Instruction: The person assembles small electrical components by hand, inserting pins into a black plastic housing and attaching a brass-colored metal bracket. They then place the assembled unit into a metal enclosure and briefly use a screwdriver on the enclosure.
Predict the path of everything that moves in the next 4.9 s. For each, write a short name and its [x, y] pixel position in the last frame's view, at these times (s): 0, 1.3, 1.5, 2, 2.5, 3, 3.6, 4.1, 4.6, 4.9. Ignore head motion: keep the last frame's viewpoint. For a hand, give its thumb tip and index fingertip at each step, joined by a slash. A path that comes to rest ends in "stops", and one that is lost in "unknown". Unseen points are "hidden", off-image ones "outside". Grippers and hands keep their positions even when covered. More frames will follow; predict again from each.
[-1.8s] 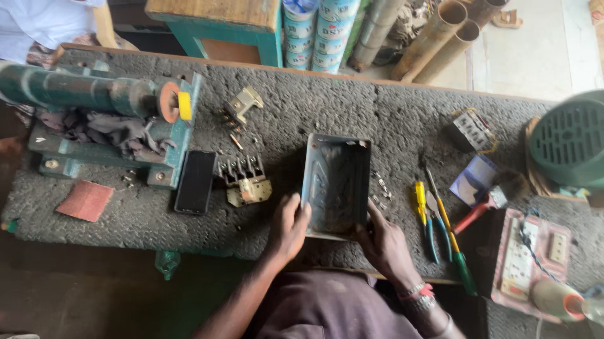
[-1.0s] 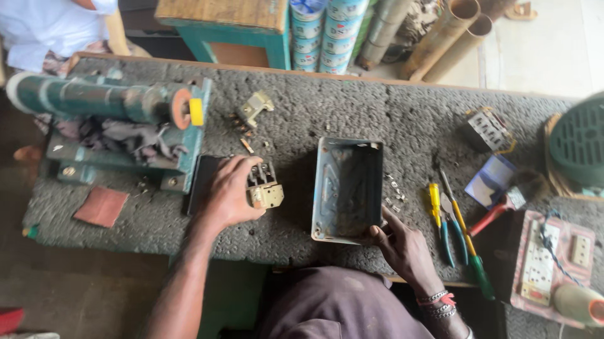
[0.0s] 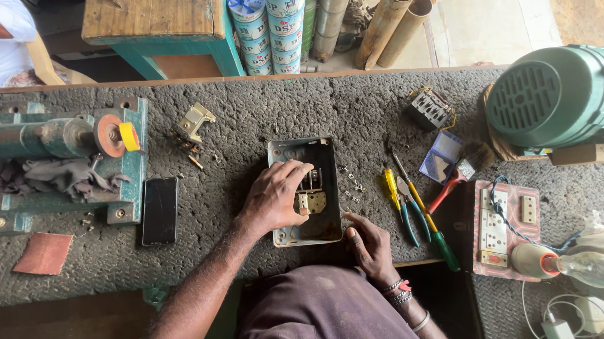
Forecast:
left hand: [303, 214]/[308, 166] [307, 215]/[311, 164] [306, 215]/[311, 163] [308, 216]/[315, 161] [317, 212]/[321, 150] [479, 192]/[489, 185] [473, 145]/[482, 134] [478, 163]/[488, 155] [486, 159]/[482, 158] [479, 160]/[482, 160]
right hand: [350, 230]/[346, 214] [345, 232]/[342, 220] [345, 232]/[342, 221] [346, 234]/[341, 224] [421, 281]/[420, 273] [496, 286]/[561, 292] [490, 289]/[516, 277] [494, 282]/[502, 273] [509, 285]/[515, 279] [510, 288]/[516, 284]

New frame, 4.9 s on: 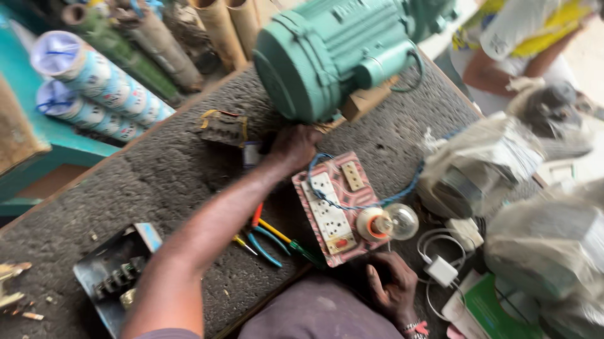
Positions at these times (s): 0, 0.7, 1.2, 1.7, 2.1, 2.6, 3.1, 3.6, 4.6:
small yellow screwdriver: [243, 244] [243, 244] [243, 244] [243, 244] [243, 244] [232, 230] [190, 284] [185, 280] [203, 251]
left hand: [312, 144]/[315, 142] [170, 284]/[170, 274] [84, 331]/[81, 328] [62, 328]/[55, 334] [43, 329]/outside [81, 321]/[78, 315] [116, 332]/[110, 314] [112, 330]/[87, 307] [139, 297]/[105, 261]
right hand: [370, 266]/[375, 259] [205, 283]/[199, 264] [102, 325]/[99, 319] [110, 329]/[102, 321] outside [200, 240]/[185, 221] [143, 313]/[121, 305] [132, 317]/[126, 311] [146, 296]/[146, 290]

